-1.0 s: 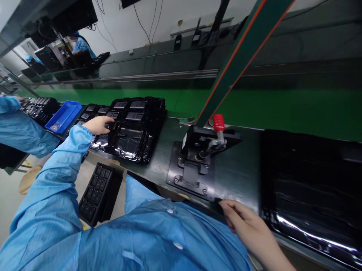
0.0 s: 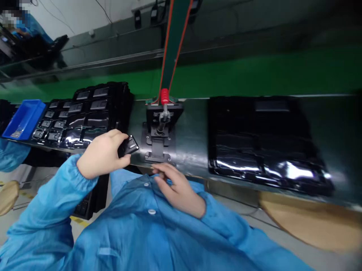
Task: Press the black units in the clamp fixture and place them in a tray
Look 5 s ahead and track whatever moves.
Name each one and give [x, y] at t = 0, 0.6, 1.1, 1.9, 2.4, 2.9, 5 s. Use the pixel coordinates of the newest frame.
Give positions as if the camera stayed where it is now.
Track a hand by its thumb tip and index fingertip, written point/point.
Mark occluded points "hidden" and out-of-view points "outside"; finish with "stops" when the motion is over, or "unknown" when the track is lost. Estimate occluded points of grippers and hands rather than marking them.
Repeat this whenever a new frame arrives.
black rectangular unit: [129, 146] [157, 154] [157, 149] [158, 150] [159, 150] [158, 149] hidden
left hand: [127, 154]/[130, 138] [157, 163]/[158, 148] [154, 157]/[157, 145] [155, 157]/[155, 145] [156, 159]/[155, 145] [134, 186]/[137, 184] unknown
right hand: [157, 176]/[151, 167] [159, 169]/[155, 153] [160, 161]/[157, 147] [161, 159]/[157, 146] [172, 151]/[167, 142] [157, 94]/[160, 93] [147, 159]/[150, 156]

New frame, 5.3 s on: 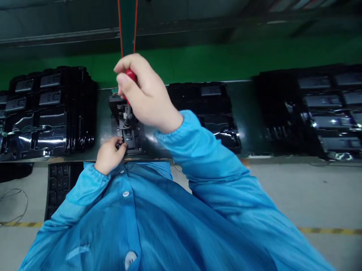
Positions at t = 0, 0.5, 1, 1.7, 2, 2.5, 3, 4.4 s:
black rectangular unit: [129, 139] [129, 140] [128, 153] [134, 159] [148, 159] [217, 113] [219, 102] [214, 106]
red-handled clamp lever: [130, 78] [125, 85] stops
left hand: [124, 143]/[123, 140] [128, 136]/[125, 134] [127, 151]/[121, 143] [132, 157]/[128, 148] [149, 156]/[143, 146] [162, 160]/[157, 149] [140, 171]/[142, 163] [52, 107]/[57, 94]
right hand: [119, 74]/[114, 81] [159, 101]/[154, 105] [138, 149]/[140, 147] [137, 153]/[141, 150] [154, 153]/[157, 150] [228, 109]/[233, 112] [232, 103]/[232, 104] [144, 153]/[144, 154]

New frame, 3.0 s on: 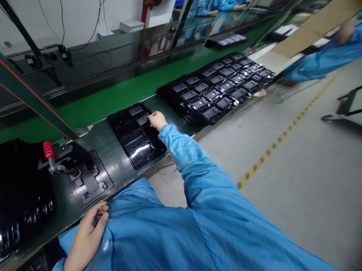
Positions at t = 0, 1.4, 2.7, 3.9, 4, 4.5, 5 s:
black rectangular unit: hidden outside [36, 225] [80, 192] [83, 191] [82, 207] [86, 219]
left hand: [107, 213]/[107, 202] outside [51, 226]/[47, 205] [87, 194]/[80, 183] [85, 193]/[80, 183] [84, 211]/[79, 201] [86, 223]/[81, 215]
right hand: [149, 117]/[150, 118] [109, 189]/[111, 189] [111, 192]/[111, 195] [84, 183]/[91, 185] [84, 181]/[92, 183] [84, 196]/[92, 196] [100, 221]/[94, 206]

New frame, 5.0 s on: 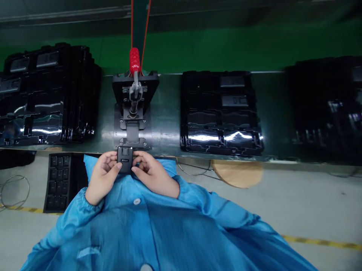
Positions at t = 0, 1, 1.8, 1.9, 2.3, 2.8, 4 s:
black rectangular unit: [124, 160] [132, 133] [132, 133] [132, 132] [132, 132] [133, 135] [133, 131]
left hand: [122, 162]/[118, 153] [127, 138]/[126, 128] [128, 139]/[127, 128] [128, 139]/[127, 128] [128, 138]/[128, 128] [128, 138]/[129, 130] [126, 145]/[124, 136]
right hand: [133, 168]/[131, 154] [138, 140]/[136, 130] [139, 141]/[136, 126] [139, 141]/[136, 126] [138, 141]/[136, 126] [138, 142]/[135, 127] [175, 87]/[169, 77]

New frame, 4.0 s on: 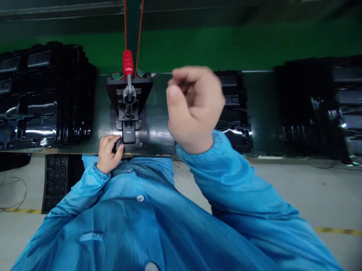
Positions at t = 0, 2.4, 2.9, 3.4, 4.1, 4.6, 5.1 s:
black rectangular unit: [129, 132] hidden hidden hidden [128, 132] [124, 143] [129, 159]
left hand: [122, 146]/[120, 137] [156, 135]/[145, 132] unknown

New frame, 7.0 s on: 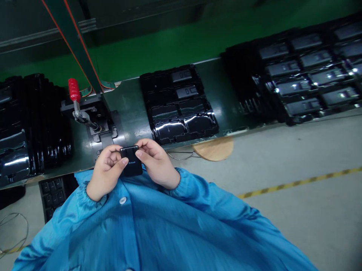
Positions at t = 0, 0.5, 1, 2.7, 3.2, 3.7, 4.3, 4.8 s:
black rectangular unit: [131, 161] [154, 160] [180, 103] [156, 81] stops
left hand: [128, 157]/[122, 149] [157, 154]/[148, 145] [146, 176]/[147, 169] unknown
right hand: [135, 150]/[137, 148] [155, 151]/[155, 146] [187, 97]/[194, 99] [162, 140]/[159, 145] [142, 150]/[140, 153] [141, 150]/[140, 152] [135, 148]/[135, 148] [134, 148]/[134, 148]

